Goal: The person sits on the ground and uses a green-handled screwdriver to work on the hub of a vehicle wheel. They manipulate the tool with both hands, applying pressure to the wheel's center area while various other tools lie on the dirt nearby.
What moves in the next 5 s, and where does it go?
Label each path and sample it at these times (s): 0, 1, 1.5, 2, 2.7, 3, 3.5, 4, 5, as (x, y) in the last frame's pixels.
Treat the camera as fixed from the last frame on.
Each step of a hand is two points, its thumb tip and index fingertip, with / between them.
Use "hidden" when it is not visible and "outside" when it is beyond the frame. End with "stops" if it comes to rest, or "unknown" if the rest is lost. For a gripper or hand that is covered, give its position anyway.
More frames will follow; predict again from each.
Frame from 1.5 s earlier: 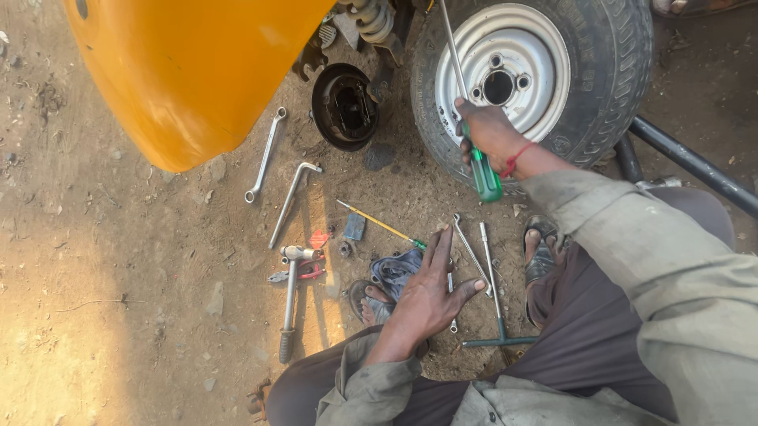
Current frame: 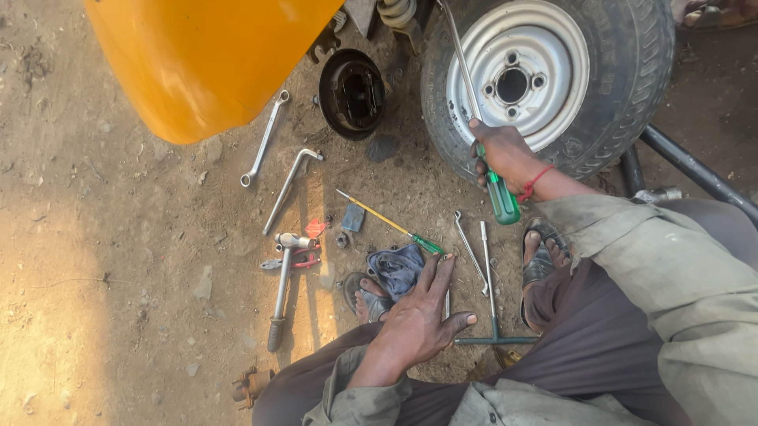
large green-handled screwdriver: (477, 130) (483, 139) (481, 139) (477, 135) (473, 126) (471, 128) (479, 134) (492, 132) (502, 112)
left hand: (474, 320)/(448, 254) (470, 342)/(450, 275) (463, 344)/(443, 280) (465, 350)/(447, 283) (460, 351)/(446, 288) (457, 350)/(443, 288) (456, 349)/(440, 286) (459, 344)/(445, 282) (445, 330)/(428, 275)
right hand: (471, 119)/(475, 153) (486, 123)/(475, 161) (484, 123)/(471, 160) (478, 115)/(468, 155) (472, 106)/(464, 146) (471, 109)/(463, 148) (476, 114)/(467, 152) (488, 114)/(486, 152) (500, 109)/(502, 137)

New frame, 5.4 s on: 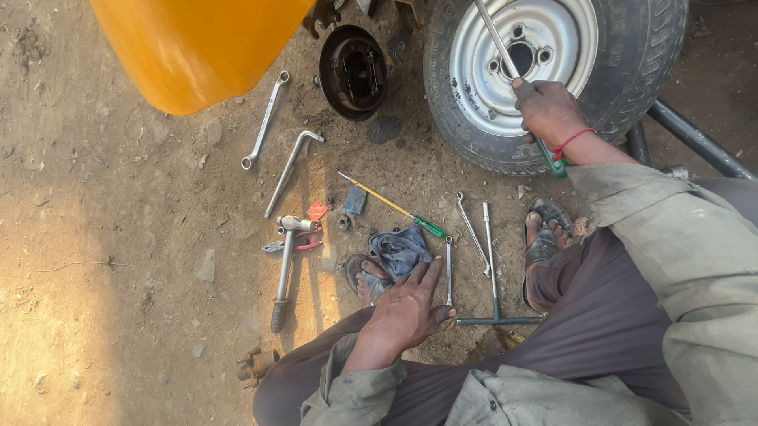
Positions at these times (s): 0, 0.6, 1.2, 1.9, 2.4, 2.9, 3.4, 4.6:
large green-handled screwdriver: (519, 85) (522, 83) (520, 89) (526, 90) (524, 80) (532, 82) (548, 73) (570, 52)
right hand: (515, 80)/(518, 111) (519, 81)/(527, 108) (515, 90)/(526, 114) (523, 93)/(530, 118) (521, 81)/(528, 105) (529, 84)/(539, 113) (542, 77)/(561, 86) (561, 53)/(581, 58)

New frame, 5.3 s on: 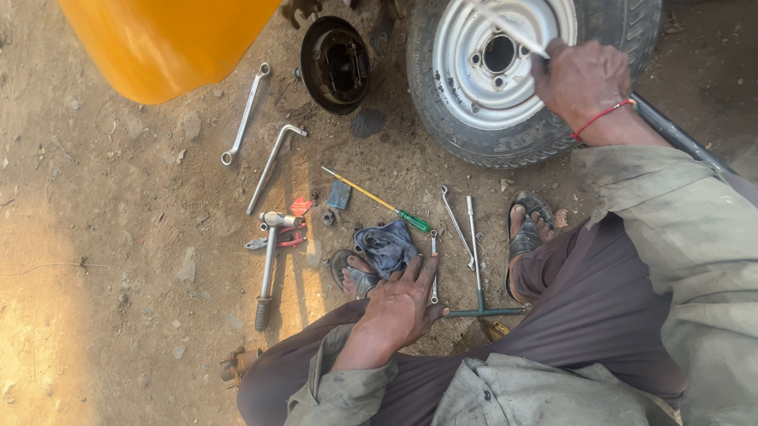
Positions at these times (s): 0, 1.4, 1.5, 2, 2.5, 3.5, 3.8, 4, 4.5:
large green-handled screwdriver: (545, 54) (523, 55) (523, 54) (507, 59) (549, 85) (454, 137) (454, 135) stops
left hand: (443, 312)/(432, 255) (439, 310)/(427, 253) (440, 311)/(425, 254) (438, 309)/(423, 255) (447, 273)/(407, 222) (445, 312)/(427, 263) (448, 305)/(415, 249) (434, 275)/(390, 229) (451, 314)/(429, 264)
right hand: (531, 62)/(554, 64) (517, 59)/(531, 68) (517, 56)/(528, 72) (502, 62)/(510, 75) (526, 70)/(527, 82) (435, 169)/(447, 151) (435, 163)/(448, 156) (435, 160)/(446, 160) (436, 162)/(457, 113)

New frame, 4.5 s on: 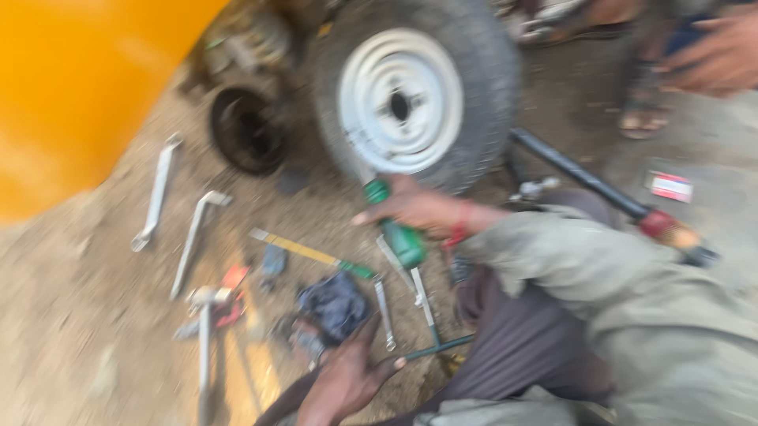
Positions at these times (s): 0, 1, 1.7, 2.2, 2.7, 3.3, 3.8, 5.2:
large green-handled screwdriver: (373, 187) (381, 153) (371, 134) (362, 131) (345, 168) (338, 157) (344, 158) (386, 164)
left hand: (400, 362)/(371, 313) (411, 365)/(381, 312) (406, 362)/(377, 313) (406, 367)/(376, 317) (394, 366)/(367, 315) (405, 369)/(379, 312) (412, 376)/(387, 314) (415, 381)/(393, 318)
right hand: (355, 218)/(368, 166) (369, 164)/(369, 157) (358, 138)/(364, 142) (352, 124)/(352, 132) (332, 150)/(332, 154) (331, 126)/(325, 149) (328, 121)/(329, 145) (364, 140)/(372, 164)

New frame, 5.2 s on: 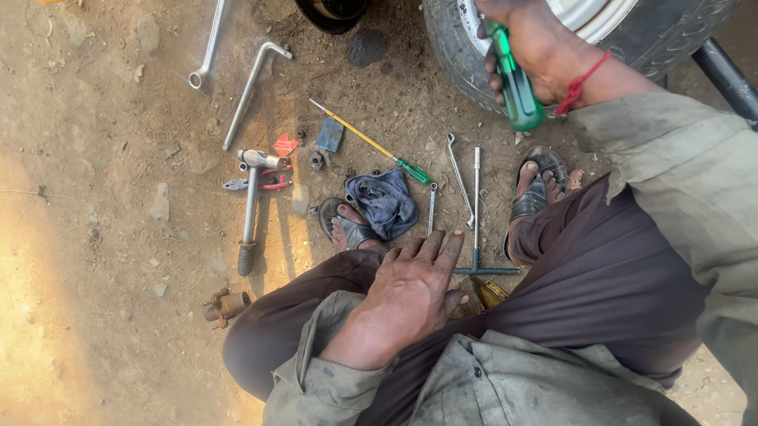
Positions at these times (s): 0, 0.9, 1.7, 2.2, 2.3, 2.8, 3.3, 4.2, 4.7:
large green-handled screwdriver: (501, 45) (510, 62) (471, 45) (464, 42) (471, 47) (512, 45) (519, 12) (499, 1) outside
left hand: (460, 300)/(455, 233) (452, 299)/(446, 236) (438, 291)/(430, 230) (422, 290)/(411, 231) (428, 290)/(414, 232) (431, 301)/(423, 239) (426, 291)/(417, 234) (425, 281)/(419, 223) (431, 264)/(429, 209)
right hand: (486, 1)/(482, 41) (482, 11)/(489, 12) (459, 12)/(457, 40) (452, 14)/(454, 36) (459, 20)/(460, 43) (494, 18)/(493, 24) outside/(503, 14) (478, 5)/(483, 21) outside/(502, 27)

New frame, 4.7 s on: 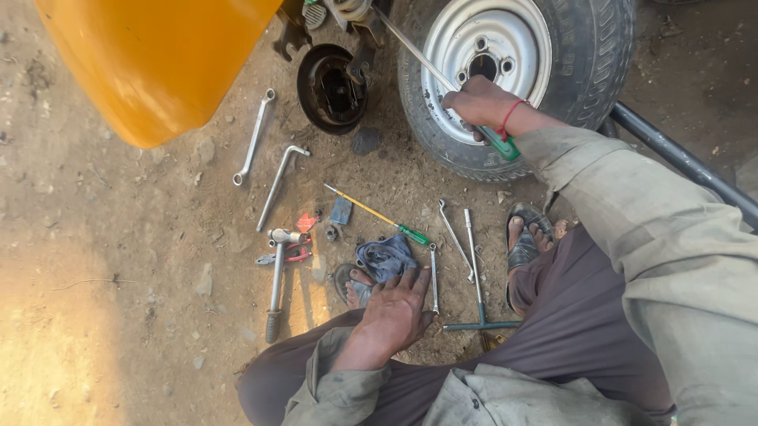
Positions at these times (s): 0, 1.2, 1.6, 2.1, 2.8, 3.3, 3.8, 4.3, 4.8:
large green-handled screwdriver: (459, 96) (399, 74) (397, 73) (389, 97) (375, 93) (380, 95) (431, 108) (413, 82) (420, 104)
left hand: (430, 317)/(424, 266) (404, 333)/(389, 283) (404, 335)/(389, 287) (397, 326)/(380, 282) (400, 330)/(382, 283) (396, 330)/(381, 286) (402, 332)/(387, 287) (402, 328)/(383, 279) (406, 326)/(395, 280)
right hand: (446, 101)/(462, 118) (406, 49)/(397, 79) (405, 46)/(396, 77) (362, 95)/(383, 94) (364, 73)/(364, 94) (362, 72)/(367, 92) (414, 139)/(415, 127) (388, 105)/(396, 102) (399, 132)/(408, 133)

